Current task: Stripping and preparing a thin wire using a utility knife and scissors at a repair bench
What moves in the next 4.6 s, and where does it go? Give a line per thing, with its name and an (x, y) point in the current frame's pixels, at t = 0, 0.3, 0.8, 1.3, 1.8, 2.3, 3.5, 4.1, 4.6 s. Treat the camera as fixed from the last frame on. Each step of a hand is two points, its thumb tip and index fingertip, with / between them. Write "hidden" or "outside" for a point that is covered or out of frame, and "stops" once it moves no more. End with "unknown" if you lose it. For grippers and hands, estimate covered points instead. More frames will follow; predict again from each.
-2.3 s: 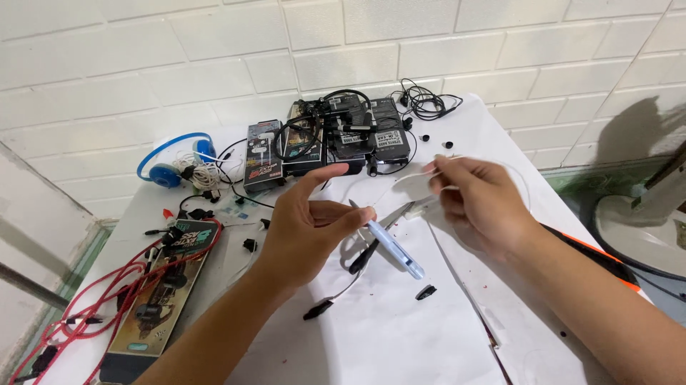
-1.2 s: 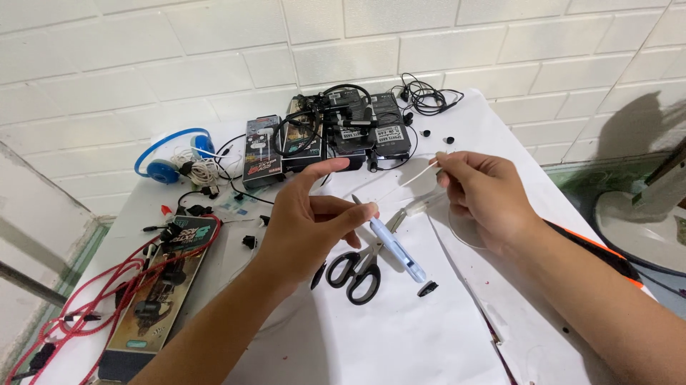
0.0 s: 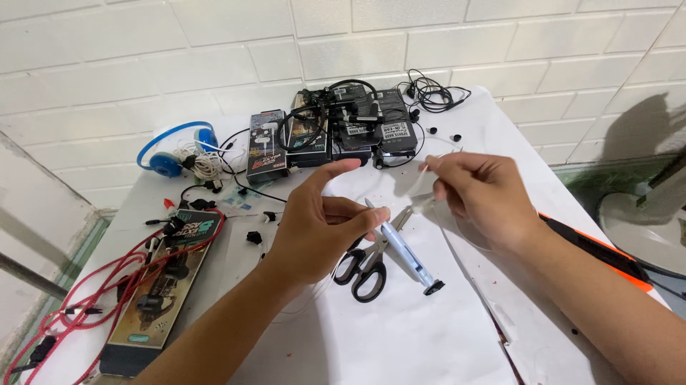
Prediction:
light blue utility knife: (403, 249) (405, 251) (404, 246) (411, 243) (413, 240) (413, 245) (411, 241) (412, 249) (415, 240)
thin white wire: (414, 184) (401, 193) (398, 198) (395, 189) (420, 181) (418, 185) (421, 184) stops
left hand: (383, 220)/(359, 168) (383, 221)/(362, 170) (382, 217)/(375, 184) (387, 216)/(389, 208) (386, 213)/(385, 214) (388, 214)/(388, 210) (379, 213)/(381, 208) stops
right hand: (431, 161)/(420, 174) (400, 196)/(395, 207) (407, 189)/(402, 197) (403, 194)/(390, 207) (421, 171)/(408, 186) (402, 196)/(397, 205) (401, 211)/(399, 200) (401, 208)/(398, 197) (402, 201)/(402, 197)

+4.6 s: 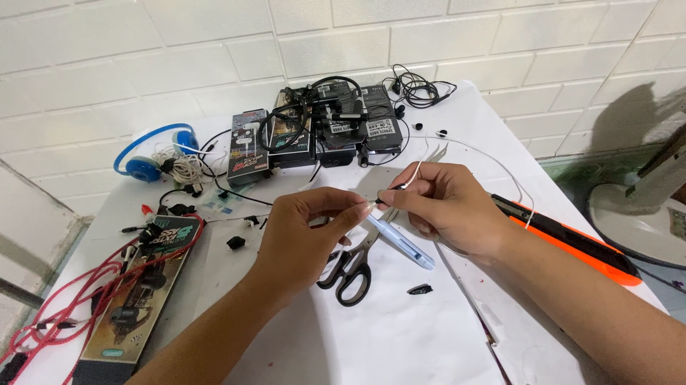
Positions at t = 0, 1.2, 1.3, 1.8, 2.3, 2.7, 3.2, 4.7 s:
light blue utility knife: (399, 241) (399, 239) (398, 236) (393, 251) (399, 229) (397, 246) (395, 259) (397, 260)
thin white wire: (408, 182) (386, 188) (393, 184) (372, 205) (401, 195) (387, 196) (391, 194) (381, 205)
right hand: (384, 200)/(385, 197) (409, 163)/(411, 175) (414, 153)/(417, 174) (378, 215)/(379, 238) (394, 195)/(415, 214) (379, 210)/(409, 218) (381, 213)/(413, 210) (383, 192)/(404, 211)

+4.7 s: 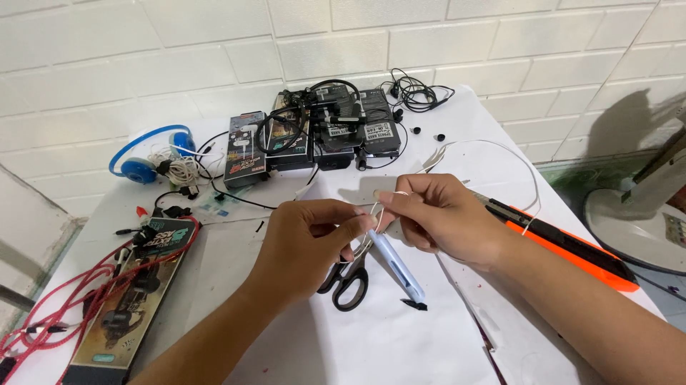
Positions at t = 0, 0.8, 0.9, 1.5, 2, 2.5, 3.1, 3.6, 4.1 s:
light blue utility knife: (394, 264) (394, 265) (393, 265) (393, 261) (392, 263) (395, 253) (393, 245) (391, 249) (395, 242)
right hand: (381, 196)/(402, 215) (390, 211)/(412, 229) (392, 209)/(415, 229) (383, 201)/(383, 228) (382, 198)/(379, 226) (373, 220)/(368, 220) (375, 216)/(367, 214) (381, 214)/(373, 216) (380, 207)/(372, 211)

